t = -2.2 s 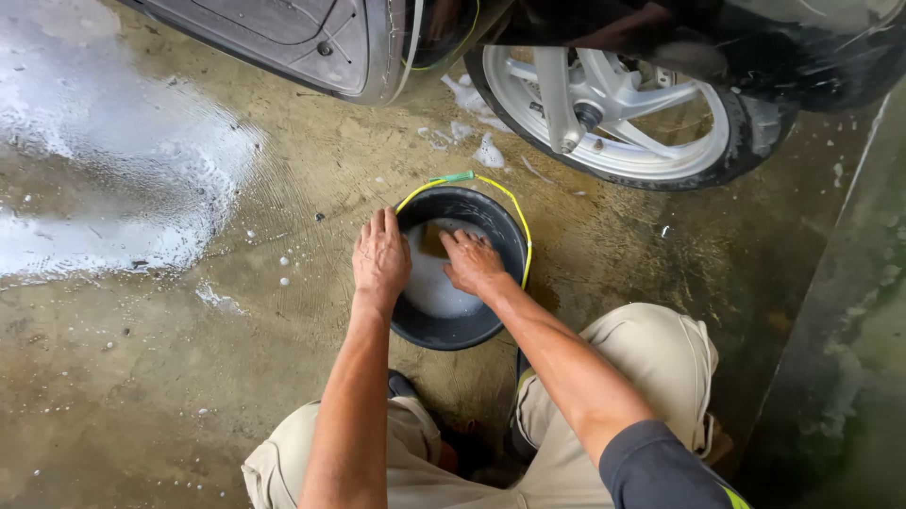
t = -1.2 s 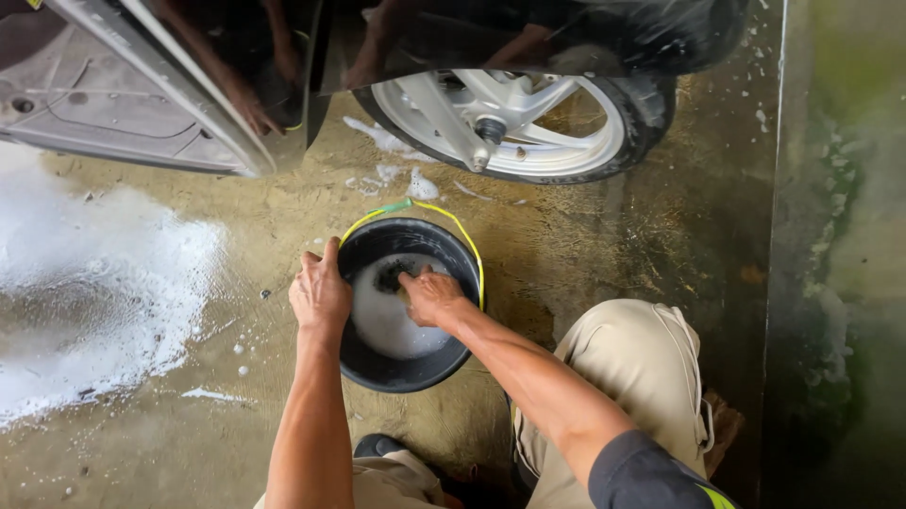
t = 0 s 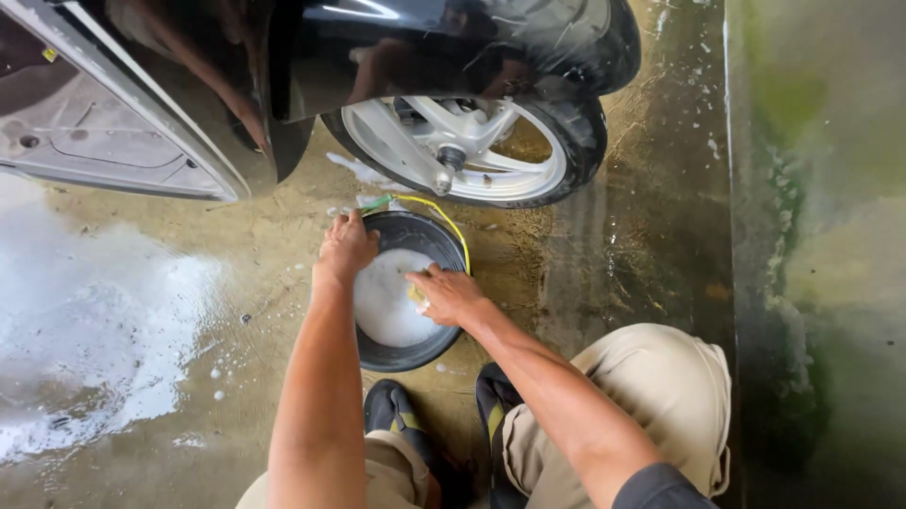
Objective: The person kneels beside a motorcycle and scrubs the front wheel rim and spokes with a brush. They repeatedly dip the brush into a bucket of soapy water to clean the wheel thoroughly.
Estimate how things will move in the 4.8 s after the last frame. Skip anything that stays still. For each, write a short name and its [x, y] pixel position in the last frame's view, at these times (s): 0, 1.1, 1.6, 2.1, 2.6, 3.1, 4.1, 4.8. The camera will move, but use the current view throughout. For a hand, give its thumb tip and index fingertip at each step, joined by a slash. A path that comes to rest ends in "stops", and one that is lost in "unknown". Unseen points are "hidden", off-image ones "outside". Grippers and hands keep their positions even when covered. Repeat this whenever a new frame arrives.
black bucket with yellow handle: [399, 290] [397, 295] [396, 307] [397, 306] [420, 301] [448, 292] [459, 270] [459, 270]
yellow sponge: [418, 294] [452, 290] stops
motorcycle front wheel: [459, 139] [456, 115] [440, 112] [433, 112] [424, 112] stops
left hand: [377, 236]/[357, 222] [347, 237]/[355, 210] [340, 260]/[362, 221] [350, 252]/[366, 221] [362, 251]/[378, 218] [403, 197]/[400, 177] [433, 138]/[401, 126] [414, 160]/[401, 147]
right hand: [424, 312]/[408, 278] [545, 58]/outside [532, 22]/[536, 15] unknown

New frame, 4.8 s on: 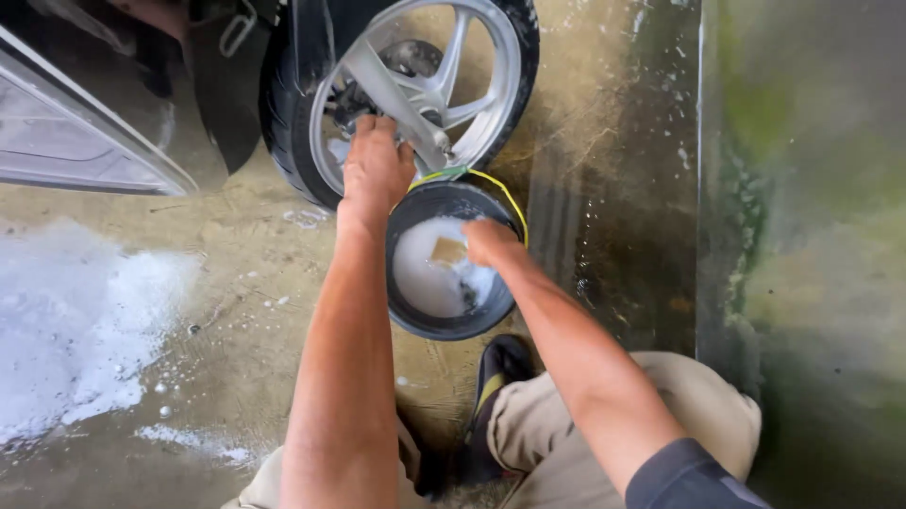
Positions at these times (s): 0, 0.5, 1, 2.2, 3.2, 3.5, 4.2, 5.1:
black bucket with yellow handle: [450, 260] [450, 260] [450, 260] [450, 260] [475, 243] [502, 228] [511, 217] [512, 225]
left hand: [408, 149]/[395, 135] [414, 177]/[411, 166] [424, 186]/[405, 171] [395, 91]/[360, 84] [401, 80]/[352, 83] [410, 101]/[373, 103] [431, 125]/[375, 120] [430, 122]/[381, 116]
right hand: [471, 247]/[464, 239] [467, 291]/[457, 278] [457, 273]/[455, 261] [457, 167]/[455, 127] [518, 194]/[511, 156] [548, 187]/[546, 143] [545, 160]/[532, 126] [498, 250]/[493, 237]

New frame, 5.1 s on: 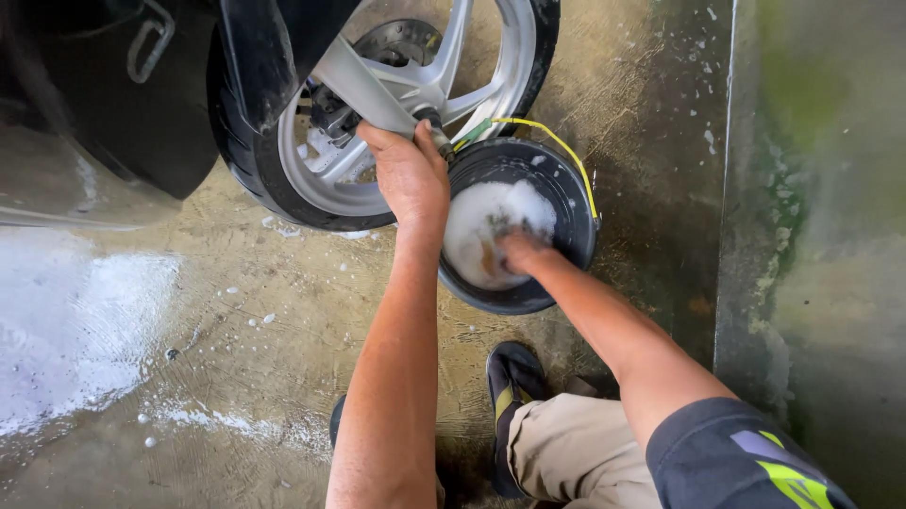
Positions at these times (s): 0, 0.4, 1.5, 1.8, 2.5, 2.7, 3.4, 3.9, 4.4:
black-handled brush: hidden hidden [481, 220] [488, 203] [435, 253] [435, 263] [548, 223] [491, 135] [496, 132]
left hand: [423, 127]/[364, 121] [426, 128]/[364, 122] [427, 133]/[360, 124] [428, 140]/[369, 123] [430, 141]/[370, 119] [440, 139]/[377, 108] [401, 122]/[402, 86] [415, 119]/[411, 96] [403, 120]/[403, 82]
right hand: [502, 259]/[497, 243] [512, 218]/[511, 200] [483, 243]/[500, 235] [476, 222]/[481, 220] [424, 267]/[443, 244] [448, 279]/[463, 245] [528, 203]/[540, 215] [491, 110]/[485, 130] [492, 108]/[495, 116]

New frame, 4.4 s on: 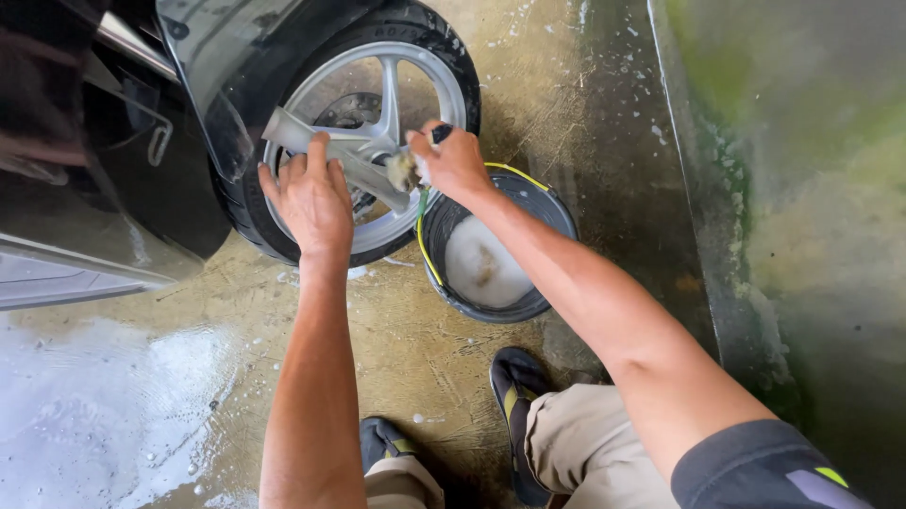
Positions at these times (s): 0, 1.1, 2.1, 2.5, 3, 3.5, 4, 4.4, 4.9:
black bucket with yellow handle: [500, 243] [500, 243] [508, 238] [527, 228] [582, 146] stops
black-handled brush: [416, 157] [388, 145] [598, 172] [630, 168] [701, 141] [624, 153] [550, 164] [493, 173] [452, 129]
left hand: [338, 166]/[327, 135] [325, 147]/[269, 151] [339, 135]/[290, 137] [341, 149]/[293, 151] [343, 141]/[285, 137] [363, 137]/[310, 120] [361, 154]/[290, 149] [348, 165]/[285, 162] [344, 147]/[293, 153]
right hand: [405, 138]/[414, 144] [392, 136]/[385, 147] [519, 197]/[512, 157] [552, 173]/[557, 156] [685, 151]/[689, 150] [658, 429]/[663, 434] [623, 410]/[626, 408] [479, 178]/[489, 185] [418, 110]/[438, 119]

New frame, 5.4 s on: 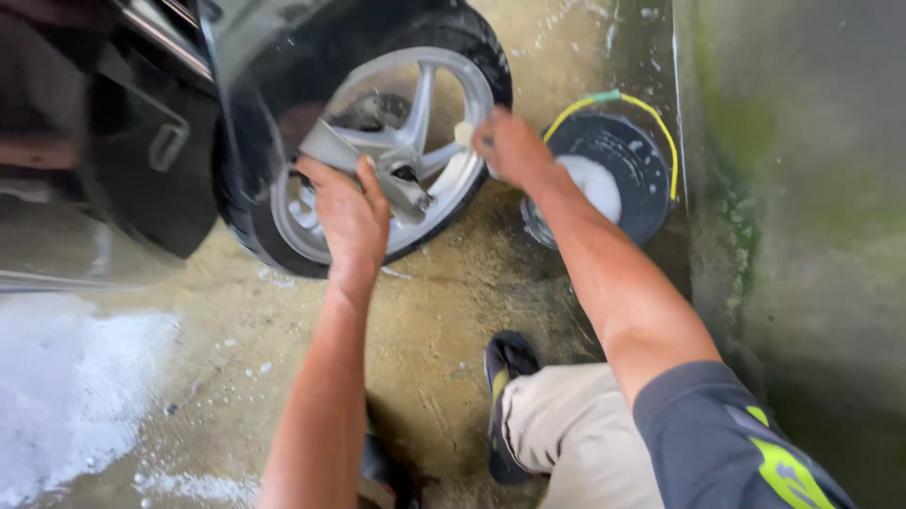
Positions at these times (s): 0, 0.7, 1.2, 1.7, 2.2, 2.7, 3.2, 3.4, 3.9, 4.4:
black-handled brush: [473, 136] [445, 91] [399, 162] [398, 146] [407, 129] [404, 140] [380, 118] [419, 92] [501, 114] [493, 106]
left hand: [370, 165]/[309, 158] [358, 166]/[296, 160] [367, 168]/[301, 162] [376, 164]/[303, 159] [372, 165]/[305, 160] [347, 172]/[319, 165] [344, 155]/[298, 158] [344, 154]/[298, 158] [348, 154]/[304, 162] [351, 158]/[313, 170]
right hand: [474, 143]/[476, 140] [438, 112]/[430, 107] [398, 164]/[392, 165] [392, 144]/[382, 141] [403, 129]/[395, 127] [415, 128]/[405, 121] [386, 121]/[375, 110] [421, 101]/[411, 94] [506, 122]/[498, 116] [505, 125]/[495, 116]

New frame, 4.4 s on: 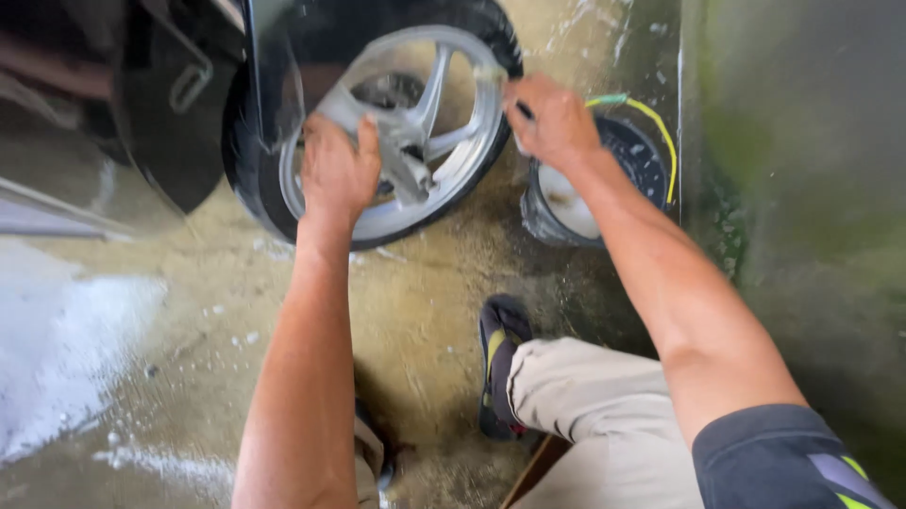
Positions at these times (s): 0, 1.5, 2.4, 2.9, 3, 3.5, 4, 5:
black-handled brush: [504, 91] [402, 89] [434, 143] [446, 131] [454, 127] [419, 107] [434, 118] [461, 140]
left hand: [367, 124]/[327, 134] [368, 126]/[327, 130] [372, 127]/[328, 132] [373, 129]/[317, 122] [374, 129]/[318, 123] [376, 129]/[322, 122] [373, 144]/[331, 139] [384, 135]/[319, 120]
right hand: [513, 109]/[505, 100] [415, 119]/[411, 115] [437, 142]/[424, 142] [447, 117]/[443, 121] [447, 122]/[443, 131] [412, 109]/[412, 127] [429, 128]/[444, 138] [458, 136]/[450, 142]

